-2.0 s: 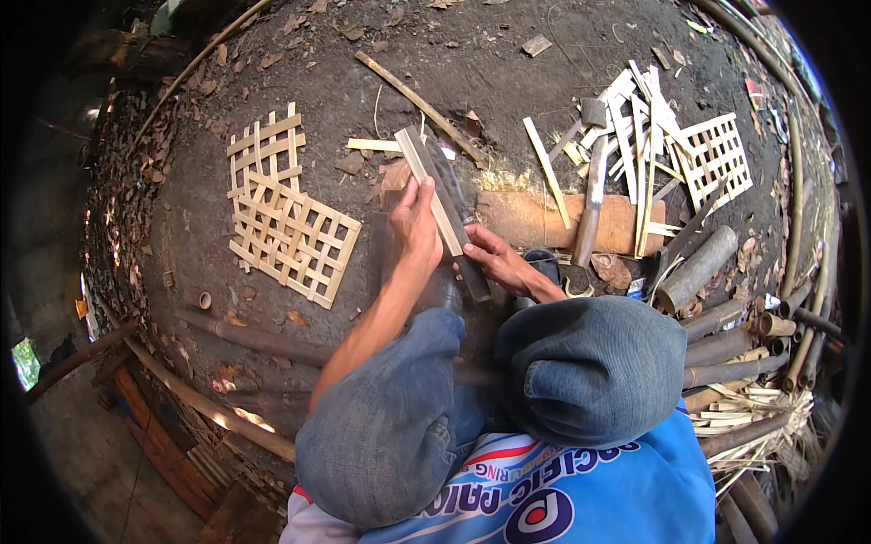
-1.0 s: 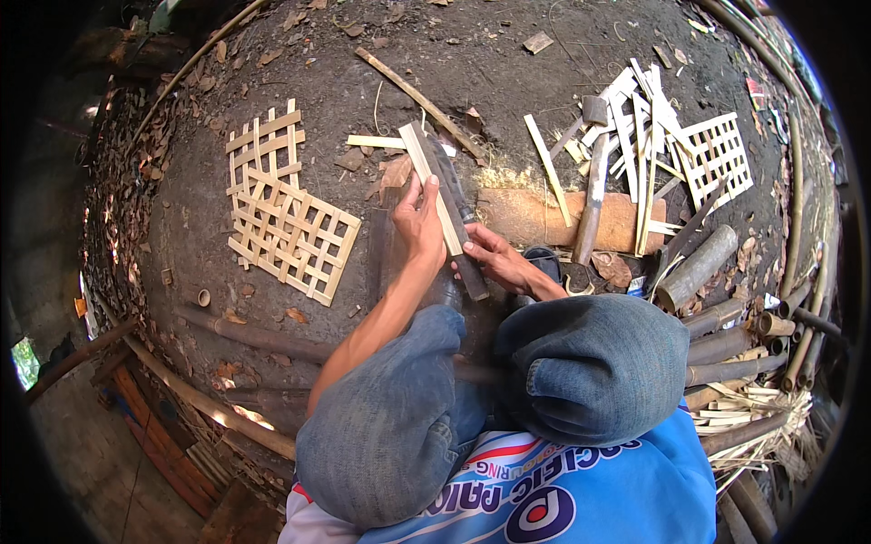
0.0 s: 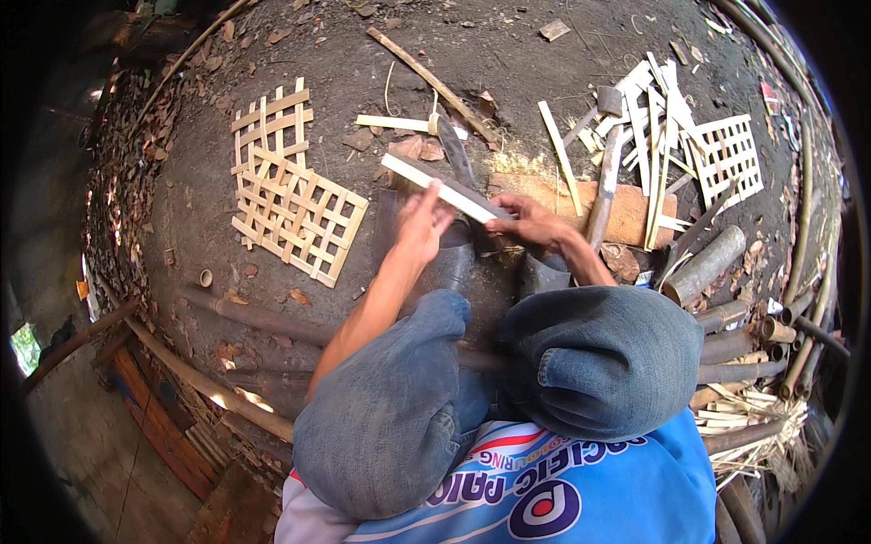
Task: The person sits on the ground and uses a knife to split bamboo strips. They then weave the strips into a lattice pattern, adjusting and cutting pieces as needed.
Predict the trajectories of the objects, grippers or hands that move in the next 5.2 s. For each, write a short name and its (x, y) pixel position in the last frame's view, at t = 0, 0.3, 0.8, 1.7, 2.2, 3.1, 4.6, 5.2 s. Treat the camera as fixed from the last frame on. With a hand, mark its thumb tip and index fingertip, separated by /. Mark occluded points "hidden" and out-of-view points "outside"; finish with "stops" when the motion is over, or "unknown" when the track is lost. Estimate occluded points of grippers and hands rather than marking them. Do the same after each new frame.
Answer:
short pale bamboo strip: (438, 189) (443, 220) (395, 249) (375, 187) (447, 198) (473, 187) (452, 199) (452, 198)
wide dark bamboo slat: (452, 188) (457, 213) (424, 225) (398, 140) (490, 162) (481, 178) (479, 172) (474, 165)
thick brown bamboo tube: (392, 224) (392, 224) (392, 224) (463, 171) (476, 183) stops
left hand: (440, 187)/(437, 187) (470, 235)/(470, 185) (397, 238)/(400, 226) (381, 192)/(372, 185) (471, 188)/(451, 153) (456, 181)/(416, 155) (414, 203)/(393, 198) (459, 210)/(442, 188)
right hand: (487, 227)/(484, 214) (501, 233)/(494, 223) (460, 185)/(459, 167) (513, 172)/(507, 183) (514, 214)/(516, 229) (519, 174)/(522, 181) (489, 166)/(502, 168) (471, 171)/(482, 169)

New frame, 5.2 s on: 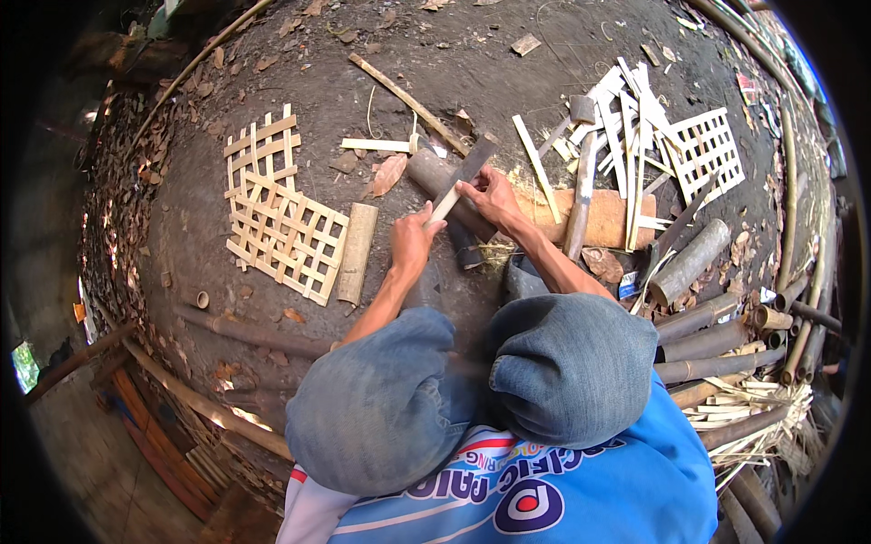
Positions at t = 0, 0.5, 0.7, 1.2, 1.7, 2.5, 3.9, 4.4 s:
hand saw: (676, 228) (676, 228) (676, 228) (676, 228) (681, 225) (702, 216) (495, 227) (484, 226)
left hand: (446, 225)/(429, 203) (447, 227)/(431, 205) (452, 222)/(432, 205) (457, 201)/(450, 212) (453, 198)/(451, 210) (456, 194)/(453, 212) stops
right hand: (456, 186)/(467, 184) (459, 189)/(470, 186) (461, 188)/(470, 186) (566, 231)/(581, 217) (641, 255)/(654, 261) (686, 252)/(684, 256) (545, 305)/(551, 268) (546, 283)/(535, 253)

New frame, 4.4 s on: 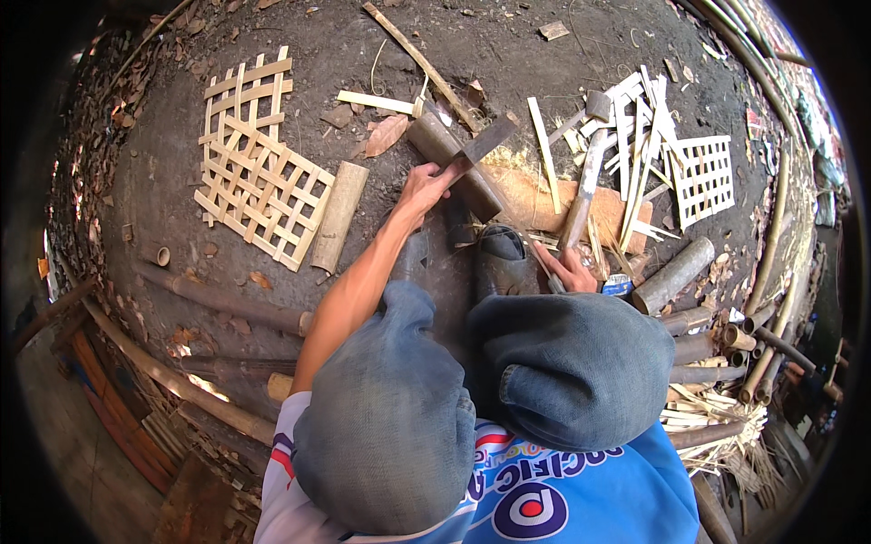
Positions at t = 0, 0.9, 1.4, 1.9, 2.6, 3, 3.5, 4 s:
hand saw: (501, 207) (484, 179) (470, 152) (479, 176) (489, 174) (499, 193) (486, 165) (485, 160)
right hand: (542, 273)/(537, 242) (529, 247)/(521, 207) (515, 226)/(503, 183) (512, 245)/(513, 205) (527, 250)/(523, 211) (536, 268)/(533, 226) (520, 241)/(520, 201) (523, 245)/(519, 205)

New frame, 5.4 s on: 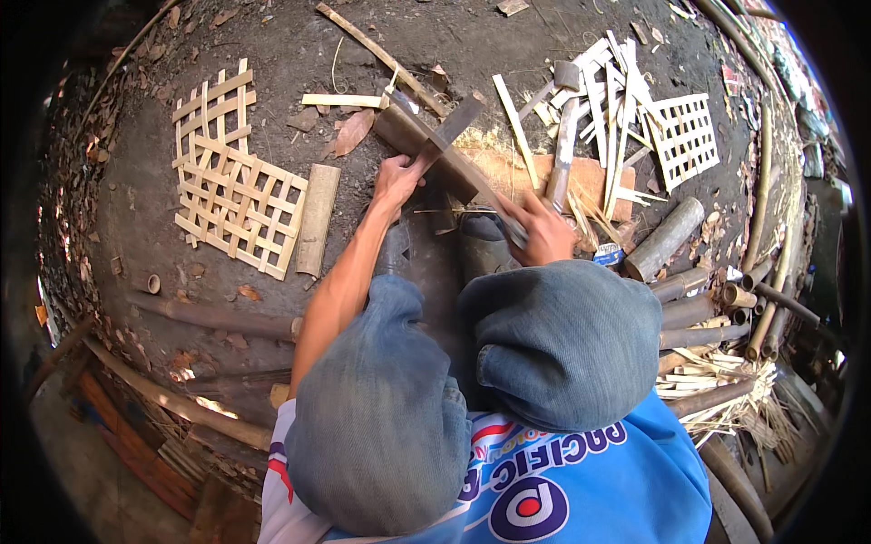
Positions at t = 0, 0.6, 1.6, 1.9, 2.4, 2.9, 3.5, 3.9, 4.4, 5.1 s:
short pale bamboo strip: (418, 163) (421, 156) (435, 142) (370, 149) (342, 167) (348, 170) (384, 178) (386, 186) (369, 202) (329, 191)
wide dark bamboo slat: (435, 144) (425, 157) (443, 147) (375, 148) (348, 164) (355, 163) (395, 166) (421, 156) (508, 108) (508, 108)
short dark bamboo offcut: hidden (528, 177) (528, 177) (528, 177) (523, 174) (557, 120) (559, 84) stops
hand saw: (465, 171) hidden (610, 154) stops
large wooden-handled knife: (562, 159) (562, 159) (562, 159) (562, 159) (562, 159) (562, 159) (562, 159) (562, 159) (573, 157) (618, 144)
left hand: (434, 150)/(424, 171) (437, 144)/(426, 171) (432, 108)/(442, 122) (317, 111)/(349, 117) (319, 127)/(324, 135) (335, 130)/(333, 140) (369, 138)/(370, 140) (369, 141)/(379, 138) (373, 156)/(379, 162) (340, 165)/(334, 149)
right hand: (511, 237)/(504, 194) (566, 288)/(566, 258) (496, 86)/(480, 81) (590, 116)/(578, 115) (523, 186)/(539, 165) (551, 129)/(552, 128) (444, 204)/(447, 217) (465, 205)/(465, 216) (551, 160)/(554, 163) (603, 190)/(595, 198)

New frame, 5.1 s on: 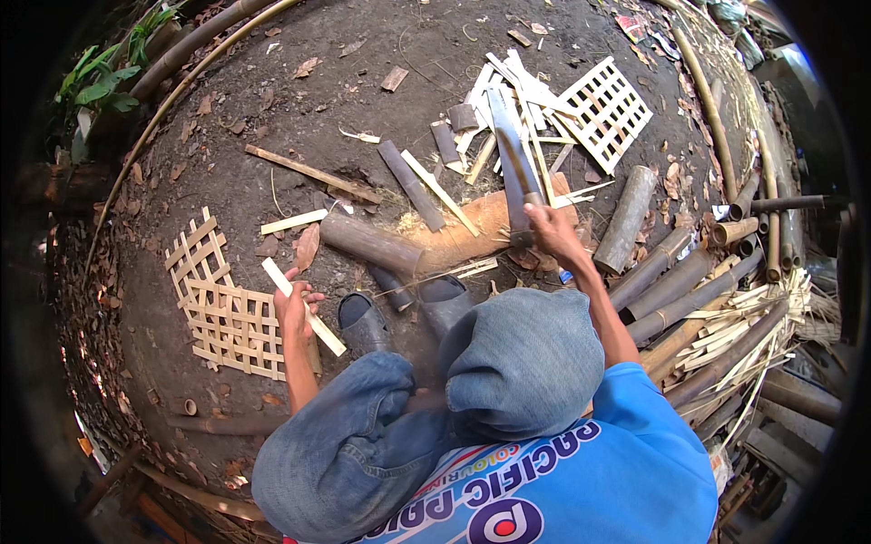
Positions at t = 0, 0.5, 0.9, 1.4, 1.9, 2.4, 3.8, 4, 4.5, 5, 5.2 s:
short pale bamboo strip: (303, 306) (313, 314) (327, 294) (378, 224) (408, 186) (417, 184) (364, 238) (362, 242) (369, 255) stops
wide dark bamboo slat: (411, 185) (411, 185) (411, 185) (411, 185) (411, 185) (411, 185) (361, 249) (359, 256) (363, 269) (363, 273) (360, 276)
thick brown bamboo tube: (372, 245) (372, 245) (372, 245) (372, 245) (375, 240) (344, 258) (317, 252) stops
large wooden-handled knife: (517, 163) (465, 180) stops
long pale bamboo strip: (536, 146) hidden hidden hidden hidden hidden hidden hidden (535, 166) (507, 159) (503, 149)
left hand: (303, 282)/(296, 270) (312, 294)/(305, 285) (293, 269)/(314, 270) (341, 260)/(359, 258) (358, 222)/(334, 246) (340, 243)/(309, 240) (359, 243)/(364, 238) (369, 251)/(366, 242) (369, 258)/(360, 250) stops
right hand: (530, 209)/(531, 219) (487, 221)/(502, 205) (392, 260)/(399, 262) (420, 247)/(425, 250) (437, 211)/(439, 216) (444, 222)/(444, 220) (397, 277)/(401, 272) (397, 286)/(406, 285) (540, 165)/(543, 168) (528, 170)/(534, 170) (520, 179)/(531, 174)

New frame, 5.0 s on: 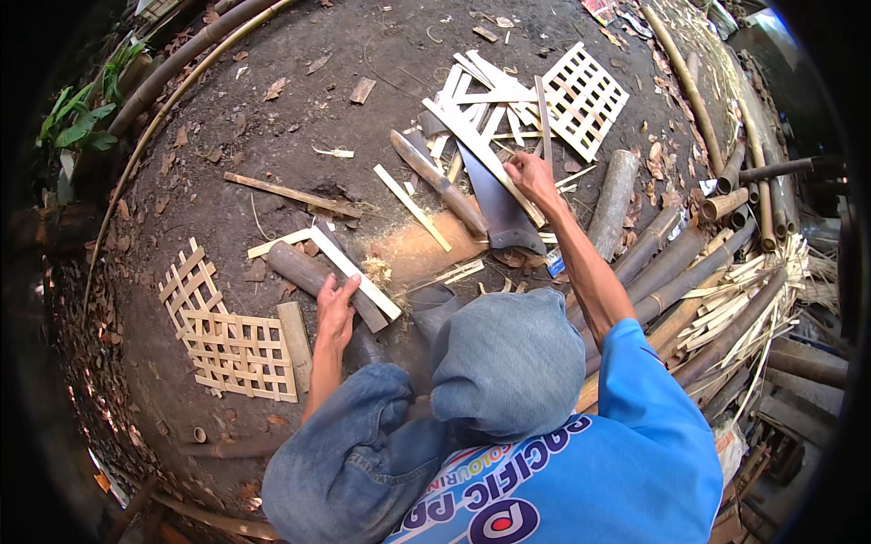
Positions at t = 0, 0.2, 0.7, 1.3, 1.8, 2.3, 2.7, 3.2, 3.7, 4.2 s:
short pale bamboo strip: (355, 272) (351, 275) (349, 276) (347, 281) (350, 285) (348, 287) (361, 272) (417, 230) (390, 221) (368, 223)
wide dark bamboo slat: (350, 288) (347, 292) (348, 294) (348, 299) (351, 302) (351, 304) (368, 294) (358, 274) (351, 255) (351, 255)
long pale bamboo strip: (482, 159) (477, 150) (545, 155) (568, 192) (551, 154) (587, 174) (586, 184) stops
narrow brown-backed bamboo strip: (546, 136) (546, 136) (546, 136) (546, 136) (546, 142) (576, 164) stops
left hand: (356, 278)/(344, 270) (354, 280)/(346, 270) (352, 280)/(346, 272) (349, 285)/(343, 277) (352, 290)/(345, 283) (355, 291)/(348, 282) (364, 282)/(350, 271) (374, 278)/(369, 264) (327, 273)/(327, 266) (350, 273)/(326, 292)
right hand: (505, 167)/(512, 166) (498, 177)/(508, 171) (553, 174)/(544, 170) (569, 195)/(568, 185) (538, 167)/(553, 171) (577, 180)/(604, 180) (381, 305)/(385, 287) (422, 259)/(425, 267) (411, 247)/(409, 249) (408, 242)/(405, 239)

